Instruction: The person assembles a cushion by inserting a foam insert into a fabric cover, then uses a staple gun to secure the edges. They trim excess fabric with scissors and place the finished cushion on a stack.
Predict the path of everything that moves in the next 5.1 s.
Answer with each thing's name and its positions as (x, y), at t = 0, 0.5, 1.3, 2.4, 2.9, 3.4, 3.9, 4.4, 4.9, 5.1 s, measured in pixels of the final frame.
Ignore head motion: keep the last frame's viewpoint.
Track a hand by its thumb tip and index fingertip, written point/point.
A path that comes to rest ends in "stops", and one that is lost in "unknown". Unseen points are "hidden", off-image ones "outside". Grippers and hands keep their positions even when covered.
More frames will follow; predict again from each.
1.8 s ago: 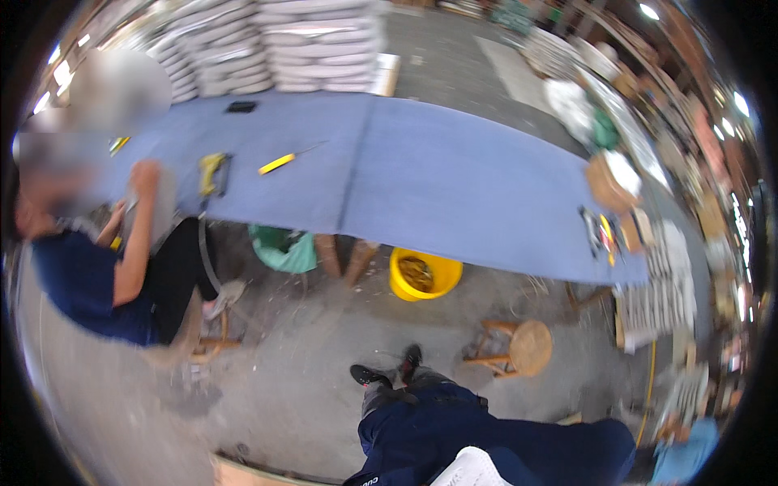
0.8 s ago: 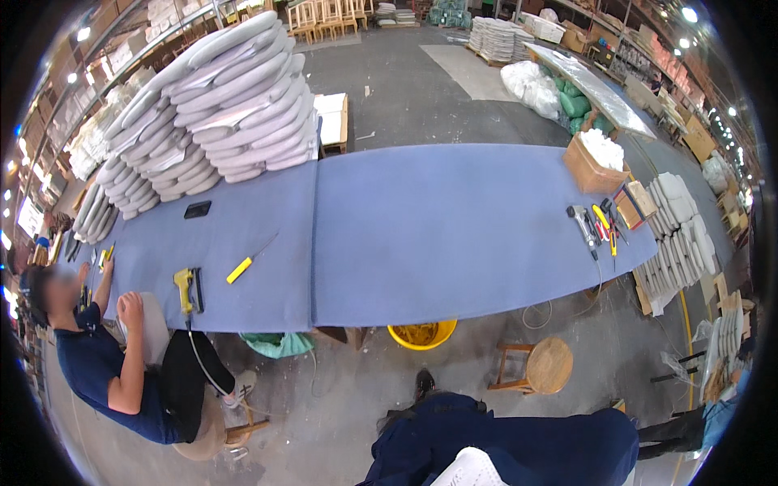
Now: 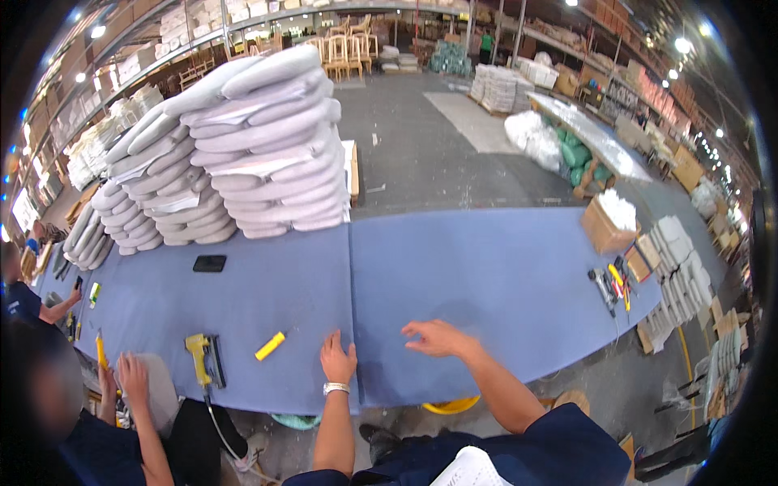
grey fabric-covered cushion: (272, 68) (272, 68) (373, 25) (551, 308) (553, 328) (543, 321) (542, 307) (519, 300) (556, 292) (520, 310)
left hand: (351, 349)/(336, 335) (355, 347)/(342, 332) (354, 345)/(341, 330) (375, 400)/(360, 384) (416, 478)/(409, 478) outside (423, 461)/(416, 458) (567, 308)/(568, 292) (570, 271)/(572, 231) (533, 303)/(524, 275)
right hand: (413, 345)/(409, 330) (349, 109)/(344, 89) outside (601, 302)/(611, 289) (605, 324)/(602, 303) (587, 315)/(589, 299) (570, 299)/(568, 279) (541, 334)/(522, 318) (577, 306)/(566, 297) (569, 323)/(560, 315)

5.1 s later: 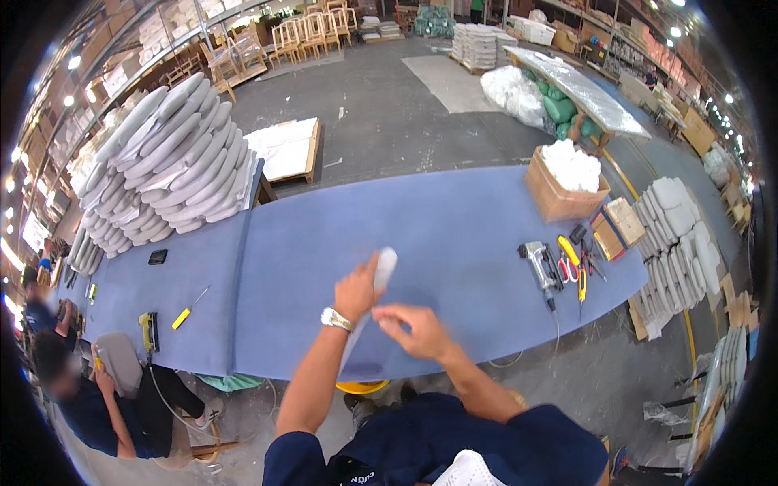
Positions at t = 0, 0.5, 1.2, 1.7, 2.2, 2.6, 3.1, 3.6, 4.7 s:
grey fabric-covered cushion: (371, 298) (348, 318) (330, 308) (364, 243) (393, 244) (389, 302) (351, 303) (316, 304) (285, 294)
left hand: (381, 291)/(371, 257) (328, 376)/(302, 360) (316, 353)/(290, 344) (367, 310)/(351, 287) (419, 313)/(395, 278) (398, 299)/(378, 245) (335, 269)/(315, 256) (309, 317)/(294, 301) (273, 293)/(267, 266)
right hand: (386, 326)/(379, 313) (418, 302)/(414, 293) (366, 234)/(359, 240) (374, 178)/(357, 185) (408, 193)/(389, 205) (376, 259)/(354, 261) (330, 232)/(342, 241) (313, 222)/(324, 234) (307, 230)/(306, 242)

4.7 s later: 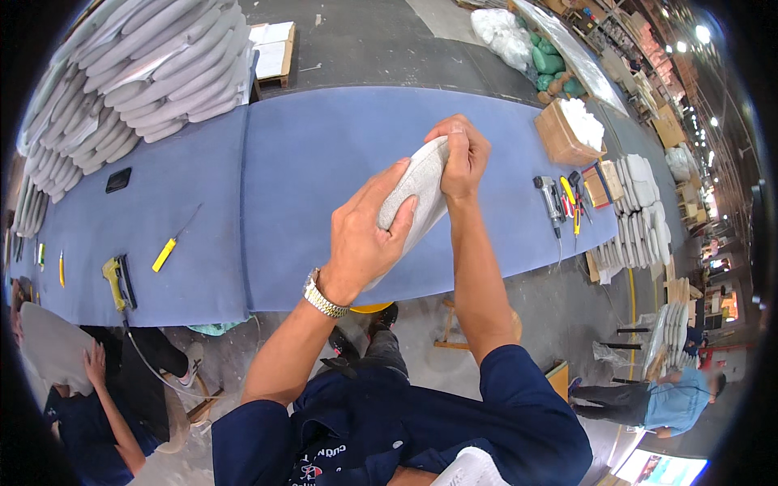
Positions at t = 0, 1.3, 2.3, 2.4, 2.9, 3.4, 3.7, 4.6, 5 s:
grey fabric-covered cushion: (416, 200) (335, 275) (294, 319) (298, 311) (358, 281) (340, 269) (335, 252) (360, 293) (368, 251)
left hand: (409, 199)/(407, 162) (267, 202)/(277, 194) (193, 354)/(207, 336) (201, 352)/(217, 334) (203, 310)/(225, 286) (305, 180)/(313, 204) (319, 161)/(295, 200) (393, 288)/(357, 251) (394, 211)/(361, 213)
right hand: (451, 125)/(430, 138) (352, 260)/(352, 208) (389, 238)/(364, 235) (384, 230)/(359, 228) (515, 201)/(483, 195) (406, 224)/(389, 214) (427, 233)/(415, 214) (403, 234)/(411, 261) (398, 172)/(407, 209)

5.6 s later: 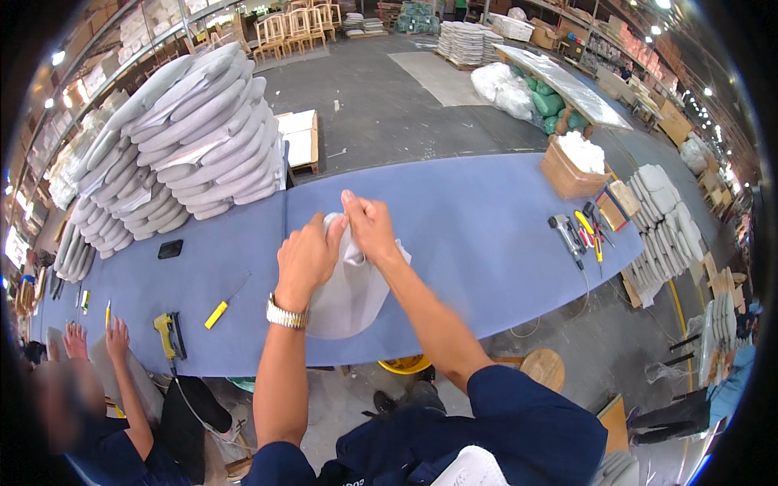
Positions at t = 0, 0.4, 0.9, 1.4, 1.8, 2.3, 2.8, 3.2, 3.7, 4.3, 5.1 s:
grey fabric-covered cushion: (349, 282) (352, 273) (342, 270) (313, 305) (321, 315) (334, 303) (326, 289) (362, 257) (358, 258) (354, 270) (415, 293)
left hand: (343, 221)/(323, 235) (350, 222)/(331, 214) (318, 258)/(297, 254) (242, 294)/(263, 288) (306, 252)/(304, 264) (352, 253)/(345, 257) (147, 325)/(153, 333) (114, 396)/(122, 402) (262, 329)/(258, 325) (419, 298)/(358, 303) (415, 278)/(380, 288)
right hand: (344, 193)/(355, 226) (357, 195)/(362, 222) (367, 204)/(372, 228) (317, 260)/(329, 274) (322, 253)/(329, 267) (378, 262)/(378, 276) (316, 226)/(312, 220) (359, 172)/(356, 168) (352, 174)/(348, 170) (406, 291)/(387, 258) (393, 259)/(391, 278)

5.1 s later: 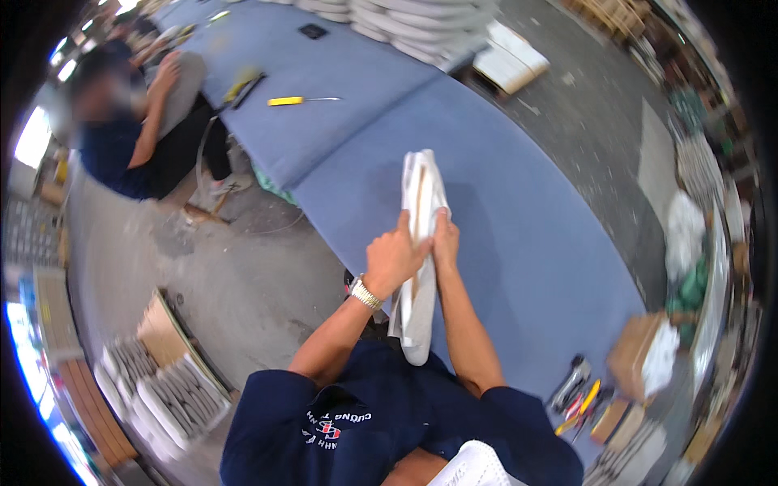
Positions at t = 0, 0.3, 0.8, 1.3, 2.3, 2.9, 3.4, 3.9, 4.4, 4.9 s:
grey fabric-covered cushion: (419, 253) (421, 258) (409, 243) (429, 241) (430, 225) (438, 231) (442, 222) (428, 227) (415, 247) (414, 223)
silver pneumatic staple gun: (569, 383) (569, 383) (569, 383) (569, 383) (569, 383) (569, 383) (569, 383) (569, 383) (569, 383) (577, 411)
left hand: (429, 242)/(401, 214) (430, 258)/(410, 222) (418, 167)/(424, 152) (458, 153)/(463, 177) (441, 175)/(455, 166) (453, 174)/(460, 176) (453, 192)/(460, 190) (454, 136)/(468, 152) (429, 155)/(439, 161) (419, 166)/(424, 158)
right hand: (442, 209)/(425, 220) (448, 233)/(429, 231) (427, 199)/(440, 193) (456, 180)/(454, 202) (460, 175)/(442, 194) (451, 171)/(455, 187) (444, 208)/(455, 222) (435, 204)/(445, 218) (480, 254)/(485, 255) (562, 416)/(583, 415)

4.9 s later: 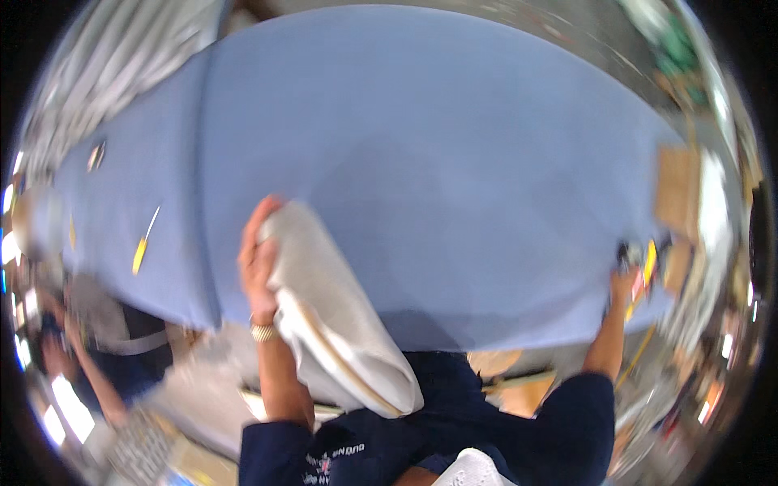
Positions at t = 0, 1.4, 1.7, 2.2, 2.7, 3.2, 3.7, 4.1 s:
grey fabric-covered cushion: (334, 316) (325, 304) (307, 302) (319, 305) (316, 306) (306, 314) (182, 435) outside
silver pneumatic staple gun: (627, 261) (396, 251) (411, 246) (418, 255) (416, 246) (341, 276) (501, 272) outside
left hand: (270, 241)/(267, 202) (321, 248)/(297, 181) (314, 249)/(300, 182) (295, 164)/(331, 199) (284, 162)/(324, 193) (215, 168)/(250, 191) (113, 452)/(163, 443) outside
right hand: (615, 270)/(634, 262) (385, 279)/(369, 232) (363, 290)/(358, 238) (320, 285)/(320, 243) (300, 279)/(288, 240) (311, 321)/(288, 292) (474, 242)/(482, 214) (149, 453)/(109, 382)

